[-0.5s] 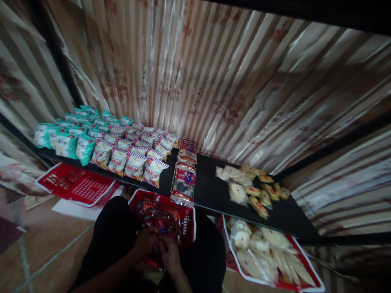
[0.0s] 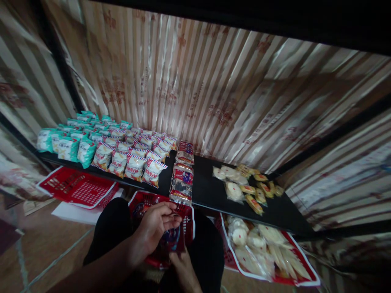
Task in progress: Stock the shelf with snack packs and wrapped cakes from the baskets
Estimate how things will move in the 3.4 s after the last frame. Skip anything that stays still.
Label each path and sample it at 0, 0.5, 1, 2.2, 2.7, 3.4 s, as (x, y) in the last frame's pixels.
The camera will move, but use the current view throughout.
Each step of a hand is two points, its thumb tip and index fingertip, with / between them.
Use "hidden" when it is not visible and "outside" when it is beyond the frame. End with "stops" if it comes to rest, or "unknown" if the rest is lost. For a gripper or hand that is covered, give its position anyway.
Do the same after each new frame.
red and silver snack pack: (170, 237) (191, 218) (196, 198) (186, 161) stops
left hand: (172, 211)/(172, 207) (182, 196)/(180, 188) (189, 205)/(184, 195) (182, 170)/(181, 164) (181, 171)/(181, 164) (183, 177)/(186, 171)
right hand: (172, 247)/(166, 235) (194, 221)/(191, 217) (205, 198)/(208, 194) (194, 162)/(194, 159) (183, 154)/(184, 151) (181, 155)/(184, 151)

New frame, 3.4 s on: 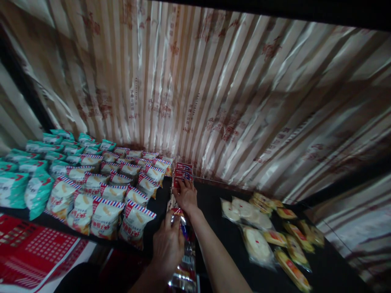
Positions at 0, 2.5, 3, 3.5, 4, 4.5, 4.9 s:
red and silver snack pack: hidden outside outside outside (170, 292) outside outside
left hand: (177, 231)/(182, 217) outside outside outside outside outside outside
right hand: (175, 188)/(179, 180) outside outside outside outside outside outside

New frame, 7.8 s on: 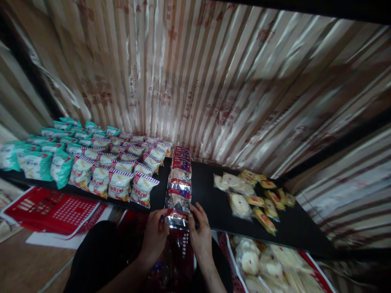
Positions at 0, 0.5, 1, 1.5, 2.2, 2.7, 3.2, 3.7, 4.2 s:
red and silver snack pack: hidden hidden hidden (149, 253) (164, 254) (188, 268) (190, 244) (181, 210) (181, 203)
left hand: (165, 219)/(167, 212) (149, 257)/(149, 256) (152, 254)/(151, 255) (150, 250)/(151, 256) (148, 255)/(149, 248) (175, 274)/(173, 274) (179, 242)/(175, 241) (173, 213)/(171, 215) (173, 204)/(171, 207)
right hand: (191, 214)/(190, 207) (160, 262)/(157, 255) (159, 270)/(154, 265) (150, 285)/(151, 251) (168, 259)/(168, 248) (197, 270)/(202, 253) (201, 245)/(203, 224) (190, 214)/(189, 206) (189, 200)/(190, 194)

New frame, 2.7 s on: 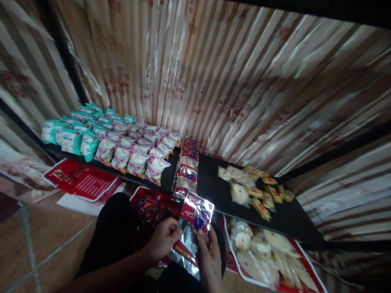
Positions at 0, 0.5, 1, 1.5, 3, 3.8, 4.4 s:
red and silver snack pack: (191, 233) (196, 214) (189, 187) (189, 182) (186, 182) stops
left hand: (183, 230)/(180, 232) (189, 206)/(185, 207) (184, 188)/(181, 190) (184, 182)/(181, 185) (176, 186)/(177, 185) (161, 239)/(161, 241) (165, 238)/(163, 238)
right hand: (200, 230)/(204, 223) (206, 210)/(207, 201) (198, 189)/(197, 185) (197, 180)/(197, 178) (192, 183)/(192, 181) (166, 240)/(163, 235) (160, 248)/(157, 244)

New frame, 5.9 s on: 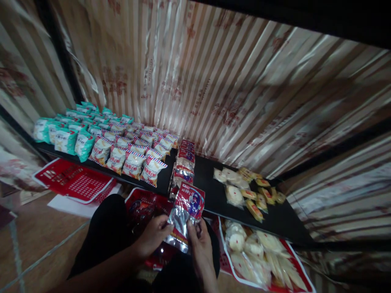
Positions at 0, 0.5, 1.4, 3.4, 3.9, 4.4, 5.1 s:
red and silver snack pack: (185, 215) (190, 180) (184, 179) stops
left hand: (176, 226)/(174, 229) (181, 191)/(182, 177) (173, 190)/(174, 181) (156, 234)/(156, 236) (156, 241)/(155, 241) unknown
right hand: (190, 222)/(190, 212) (197, 181)/(204, 177) (185, 181)/(191, 175) (151, 241)/(148, 241) (155, 244)/(152, 241) (152, 242)/(149, 241) (170, 233)/(158, 229)

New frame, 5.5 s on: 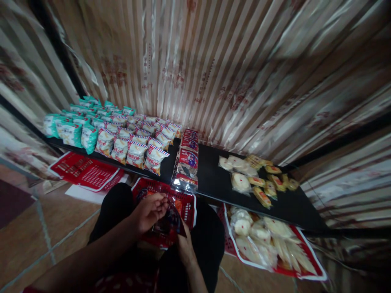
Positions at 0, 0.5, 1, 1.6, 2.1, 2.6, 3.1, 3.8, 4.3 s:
red and silver snack pack: (170, 220) (185, 208) (196, 212) (197, 173) (190, 169) stops
left hand: (163, 198)/(163, 196) (165, 196)/(166, 192) (182, 216)/(180, 218) (179, 189)/(180, 179) (178, 182)/(182, 175) (177, 181)/(180, 172) (176, 183)/(181, 175) (166, 187)/(170, 185) (162, 216)/(160, 217)
right hand: (175, 224)/(169, 211) (186, 214)/(183, 211) (204, 213)/(205, 207) (201, 171)/(208, 166) (196, 165)/(201, 159) (195, 163)/(197, 160) (196, 167)/(197, 162) (199, 183)/(200, 176) (159, 219)/(158, 218)

